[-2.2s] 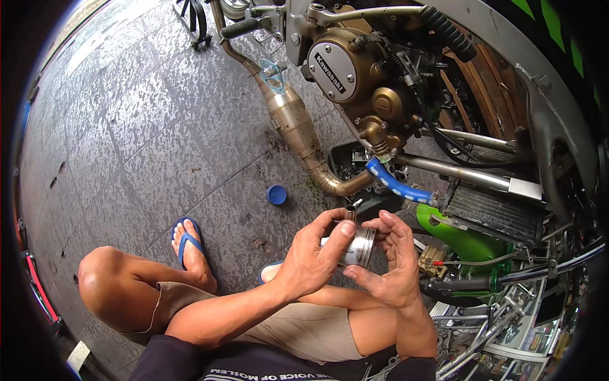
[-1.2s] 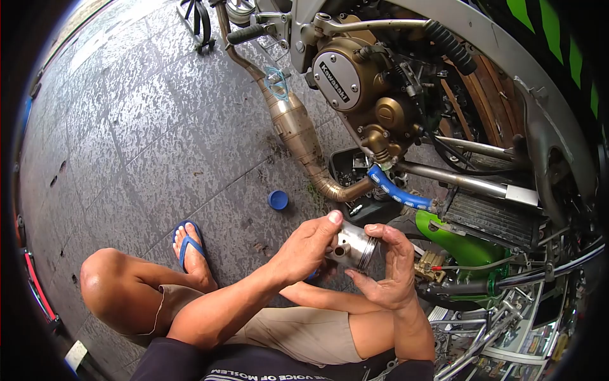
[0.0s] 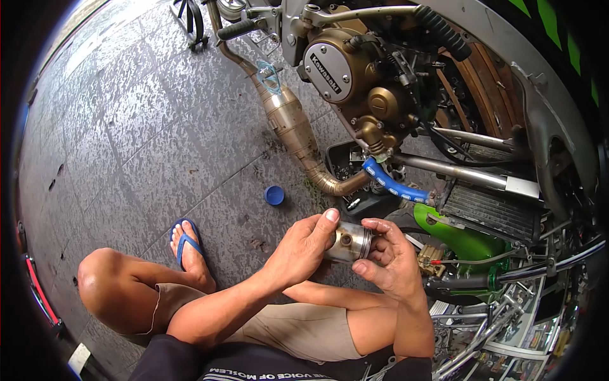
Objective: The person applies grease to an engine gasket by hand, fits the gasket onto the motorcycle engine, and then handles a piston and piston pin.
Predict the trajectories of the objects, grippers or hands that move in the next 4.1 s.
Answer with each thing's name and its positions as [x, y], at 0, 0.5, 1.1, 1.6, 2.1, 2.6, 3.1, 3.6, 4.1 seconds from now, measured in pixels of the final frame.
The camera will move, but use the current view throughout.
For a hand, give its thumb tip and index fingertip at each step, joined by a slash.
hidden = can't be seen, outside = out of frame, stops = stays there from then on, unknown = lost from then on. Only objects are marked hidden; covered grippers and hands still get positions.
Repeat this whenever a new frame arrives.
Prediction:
silver metal piston: [347, 242] [362, 238] [353, 242] [351, 245] [354, 250] [353, 245] [353, 244] [359, 244] [360, 254]
steel piston pin: [357, 240] [373, 213] [362, 221] [368, 228] [365, 226] [362, 220] [338, 251] [346, 274] [350, 277]
left hand: [334, 211]/[329, 237] [351, 243]/[341, 200] [336, 222]/[338, 211] [342, 251]/[342, 216] [331, 246]/[344, 218] [324, 233]/[345, 220] [339, 222]/[354, 210] [349, 248]/[360, 209] [349, 283]/[370, 223]
right hand: [359, 264]/[367, 224] [382, 245]/[375, 223] [365, 252]/[367, 229] [360, 248]/[360, 236] [343, 270]/[366, 230] [357, 270]/[374, 227] [354, 275]/[376, 227] [362, 277]/[388, 226] [366, 280]/[389, 243]

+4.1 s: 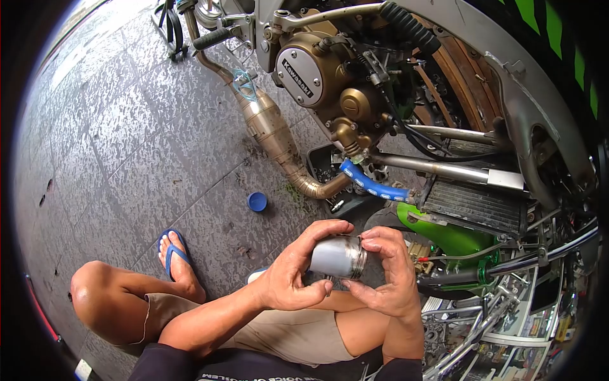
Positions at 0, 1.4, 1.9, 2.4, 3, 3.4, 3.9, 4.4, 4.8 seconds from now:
silver metal piston: [338, 256] [359, 247] [355, 259] [356, 259] [362, 252] [370, 229] [362, 229] [263, 221] [251, 233]
steel piston pin: [328, 280] [361, 282] [346, 290] [346, 288] [356, 283] [372, 259] [343, 241] [333, 235] [344, 205]
left hand: [328, 286]/[346, 225] [364, 308]/[359, 246] [365, 312]/[361, 261] [363, 311]/[361, 261] [367, 312]/[361, 252] [382, 282]/[366, 226] [369, 253]/[354, 228] [270, 215]/[266, 225] [258, 227]/[252, 231]
right hand: [347, 282]/[366, 244] [371, 281]/[380, 223] [361, 290]/[364, 236] [359, 288]/[366, 237] [367, 282]/[369, 229] [406, 261]/[387, 197] [383, 239]/[372, 216] [328, 230]/[329, 229] [340, 206]/[343, 205]

